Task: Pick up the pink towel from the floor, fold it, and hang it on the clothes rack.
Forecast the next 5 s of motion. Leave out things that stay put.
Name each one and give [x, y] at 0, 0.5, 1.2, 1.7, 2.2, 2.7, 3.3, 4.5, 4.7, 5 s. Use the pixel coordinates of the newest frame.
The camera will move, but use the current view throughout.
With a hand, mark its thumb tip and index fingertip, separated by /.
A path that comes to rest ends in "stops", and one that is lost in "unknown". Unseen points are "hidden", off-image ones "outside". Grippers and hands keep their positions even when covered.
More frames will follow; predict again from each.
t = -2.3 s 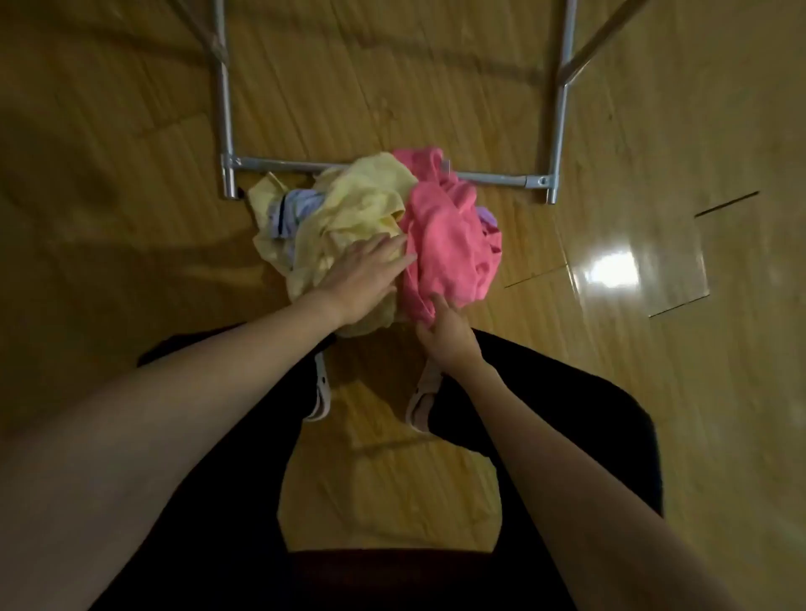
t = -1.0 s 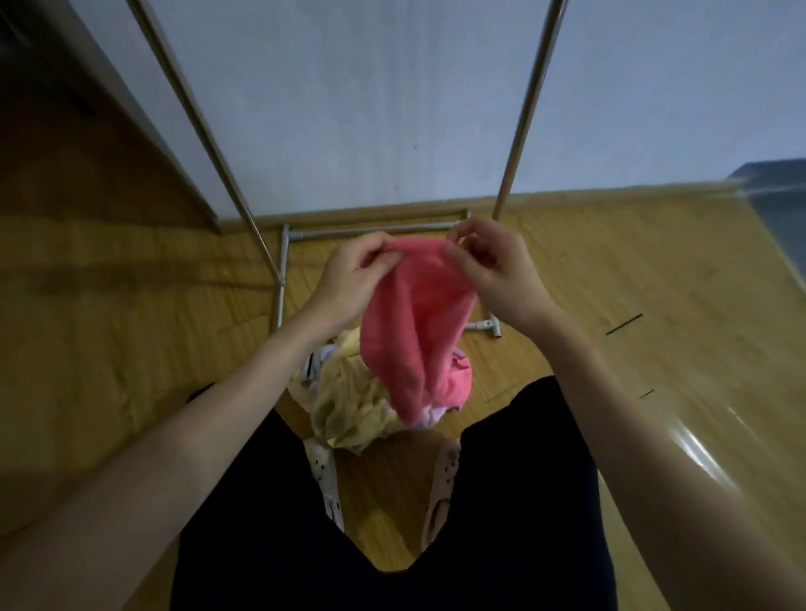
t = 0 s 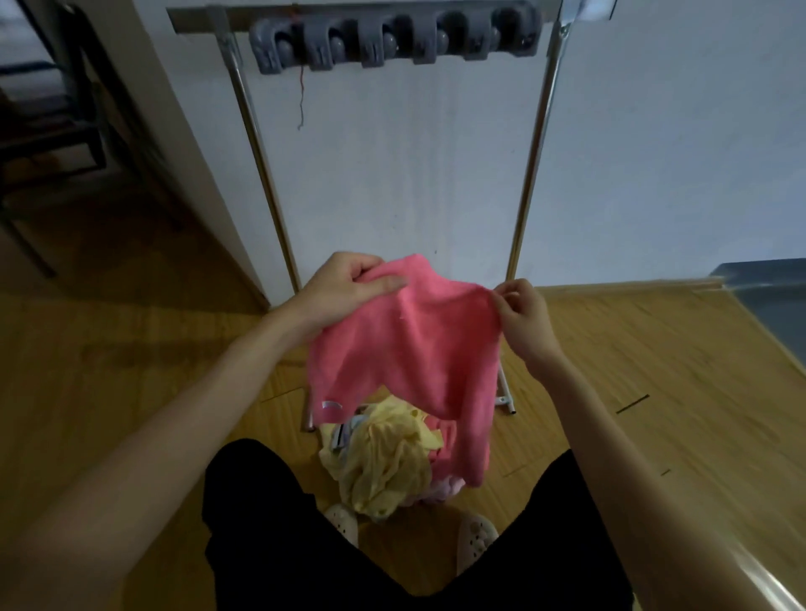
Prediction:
pink towel: [416, 340] [417, 334] [430, 308] [418, 339] [406, 357] [410, 340] [386, 342] [403, 327] [412, 317] [420, 297]
left hand: [410, 281]/[373, 298] [446, 231]/[445, 232] [394, 290]/[403, 278] [375, 297]/[381, 297] [376, 268]/[378, 273] [347, 249]/[354, 244] [345, 225]/[349, 220] [335, 228]/[336, 223] [341, 213]/[338, 203] [347, 152]/[341, 153]
right hand: [493, 294]/[491, 295] [461, 262]/[435, 296] [434, 242]/[426, 255] [467, 257]/[454, 262] [443, 291]/[434, 305] [452, 269]/[449, 269] [416, 309]/[407, 311] [451, 260]/[451, 259] [464, 225]/[470, 224] [502, 175]/[503, 171]

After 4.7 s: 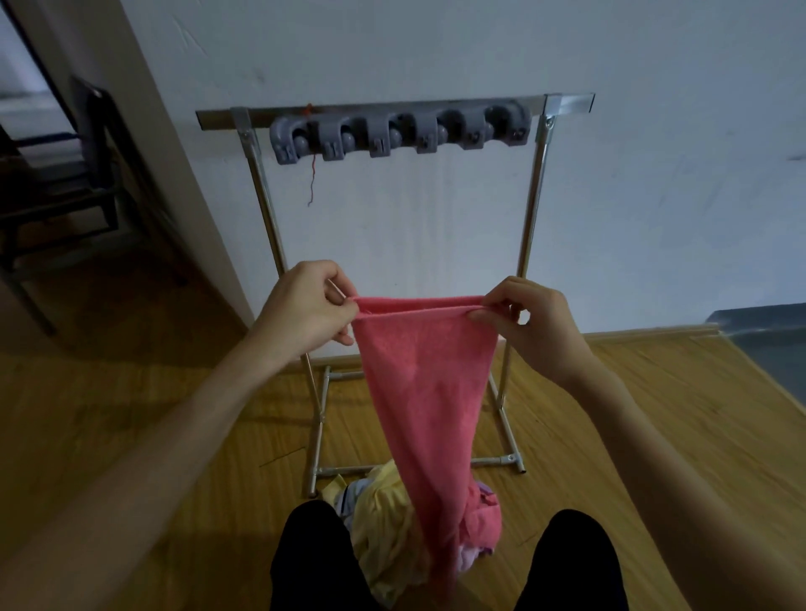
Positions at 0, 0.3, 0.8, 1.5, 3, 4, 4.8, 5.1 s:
pink towel: [428, 403] [438, 389] [448, 427] [454, 441] [440, 419] [421, 386] [381, 386] [412, 362]
left hand: [358, 303]/[356, 294] [368, 254]/[363, 257] [415, 345]/[449, 314] [428, 395]/[453, 391] [452, 307]/[431, 310] [406, 264]/[405, 261] [386, 426]/[382, 420] [403, 443]/[398, 441]
right hand: [475, 312]/[481, 311] [510, 272]/[511, 270] [511, 308]/[494, 301] [493, 333]/[474, 325] [463, 325]/[459, 310] [447, 263]/[444, 244] [383, 273]/[381, 270] [459, 246]/[458, 253]

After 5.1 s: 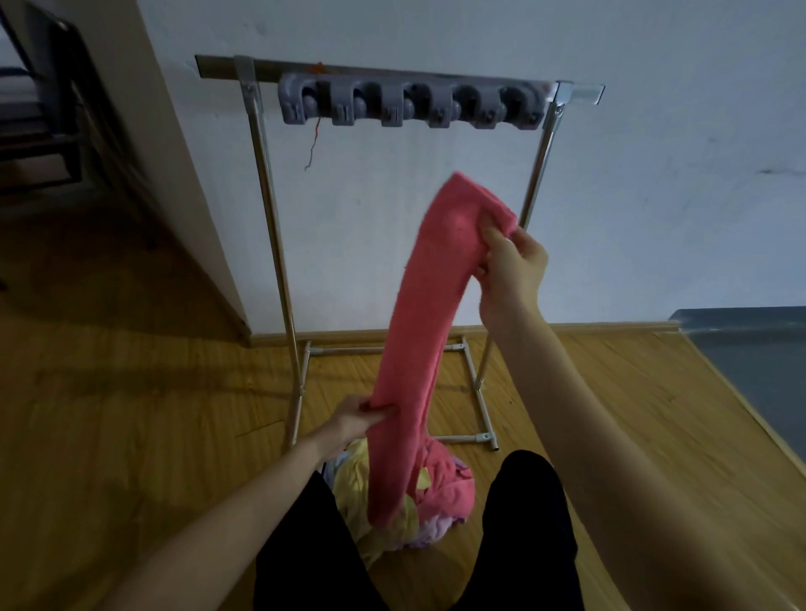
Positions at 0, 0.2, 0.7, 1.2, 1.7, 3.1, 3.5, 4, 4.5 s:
pink towel: [418, 334] [427, 367] [444, 360] [477, 356] [496, 370] [581, 76] [558, 136] [541, 198] [526, 193]
left hand: [400, 412]/[394, 412] [396, 387]/[387, 390] [451, 327]/[440, 336] [476, 324]/[473, 329] [434, 348]/[438, 362] [531, 99]/[528, 84] [518, 155]/[514, 140] [531, 161]/[532, 140] [485, 257]/[491, 238]
right hand: [480, 219]/[479, 226] [513, 304]/[520, 299] [490, 399]/[469, 369] [484, 353]/[465, 347] [538, 344]/[519, 351] [603, 137]/[585, 107] [574, 183]/[558, 162] [560, 205]/[541, 181] [532, 268]/[521, 244]

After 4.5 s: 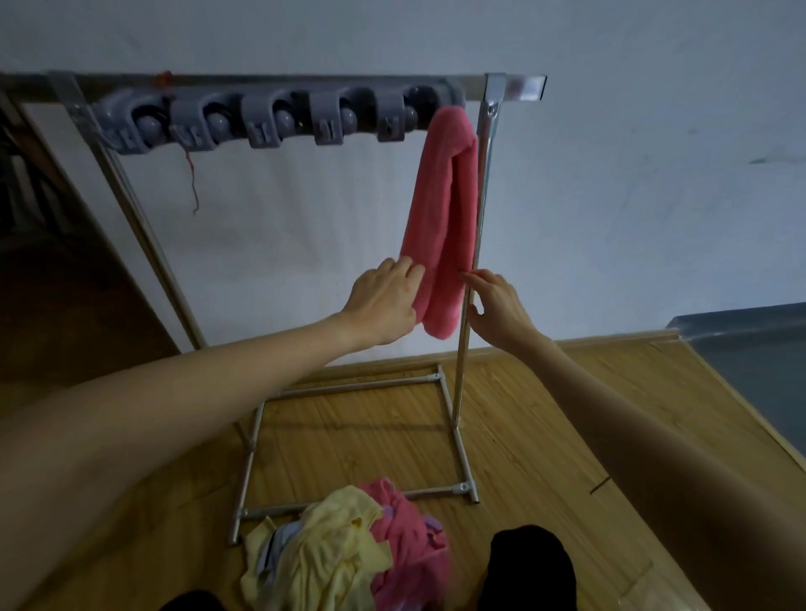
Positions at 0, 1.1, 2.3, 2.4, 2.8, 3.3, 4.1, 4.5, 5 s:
pink towel: [441, 220] [450, 287] hidden hidden hidden [347, 301] stops
pink towel: [408, 548] [408, 548] [398, 524] [397, 522] [390, 521] [380, 534] [313, 575] [307, 577] [229, 566]
left hand: [407, 303]/[415, 276] [425, 342]/[416, 343] [379, 583]/[380, 583] [388, 592]/[383, 589] [386, 581]/[387, 585] [370, 489]/[379, 495] [255, 421]/[261, 429] [290, 426]/[305, 428] [306, 575]/[273, 495]
right hand: [476, 308]/[461, 278] [464, 358]/[450, 320] [413, 580]/[411, 559] [413, 580]/[413, 561] [408, 559]/[405, 554] [412, 517]/[407, 516] [395, 524]/[401, 552] [378, 397]/[360, 425] [332, 379]/[313, 398]

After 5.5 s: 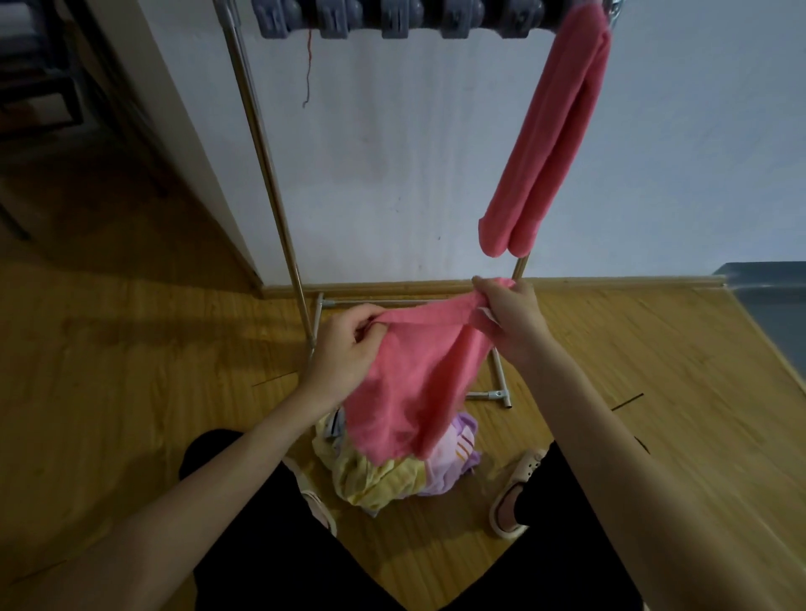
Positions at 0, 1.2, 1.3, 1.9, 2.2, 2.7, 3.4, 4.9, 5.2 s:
pink towel: [418, 368] [384, 351] [384, 357] [378, 377] [377, 360] [402, 367] [422, 306] [435, 361] [433, 358]
left hand: [384, 318]/[399, 311] [314, 268]/[321, 257] [312, 270]/[317, 259] [335, 270]/[339, 258] [319, 262]/[322, 254] [321, 296]/[317, 303] [372, 184]/[389, 182] [442, 291]/[431, 295] [458, 241]/[450, 244]
right hand: [472, 281]/[479, 286] [451, 323]/[440, 307] [445, 322]/[436, 303] [358, 338]/[376, 343] [386, 328]/[386, 327] [454, 296]/[436, 290] [520, 204]/[521, 200] [474, 235]/[465, 228] [469, 232]/[465, 222]

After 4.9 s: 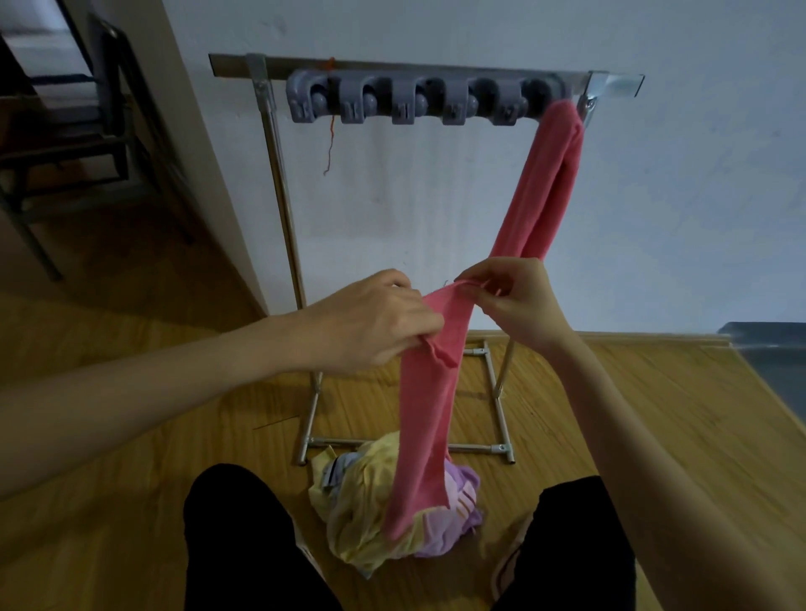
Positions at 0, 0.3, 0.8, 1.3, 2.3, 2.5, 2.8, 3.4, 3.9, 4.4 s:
pink towel: [426, 401] [424, 397] [418, 384] [423, 376] [445, 339] [458, 360] [424, 382] [418, 373] [447, 341] [482, 303]
left hand: [432, 335]/[423, 339] [446, 292]/[441, 294] [455, 280]/[440, 283] [462, 258]/[447, 251] [417, 413]/[414, 407] [415, 404]/[410, 402] [422, 342]/[424, 343] [447, 331]/[454, 338] [439, 313]/[448, 307] [448, 281]/[465, 288]
right hand: [464, 287]/[456, 281] [458, 285]/[455, 276] [458, 280]/[450, 268] [467, 264]/[462, 247] [510, 233]/[512, 219] [549, 296]/[554, 279] [514, 370]/[516, 372] [476, 376]/[445, 339] [488, 336]/[483, 333] [545, 309]/[497, 313]

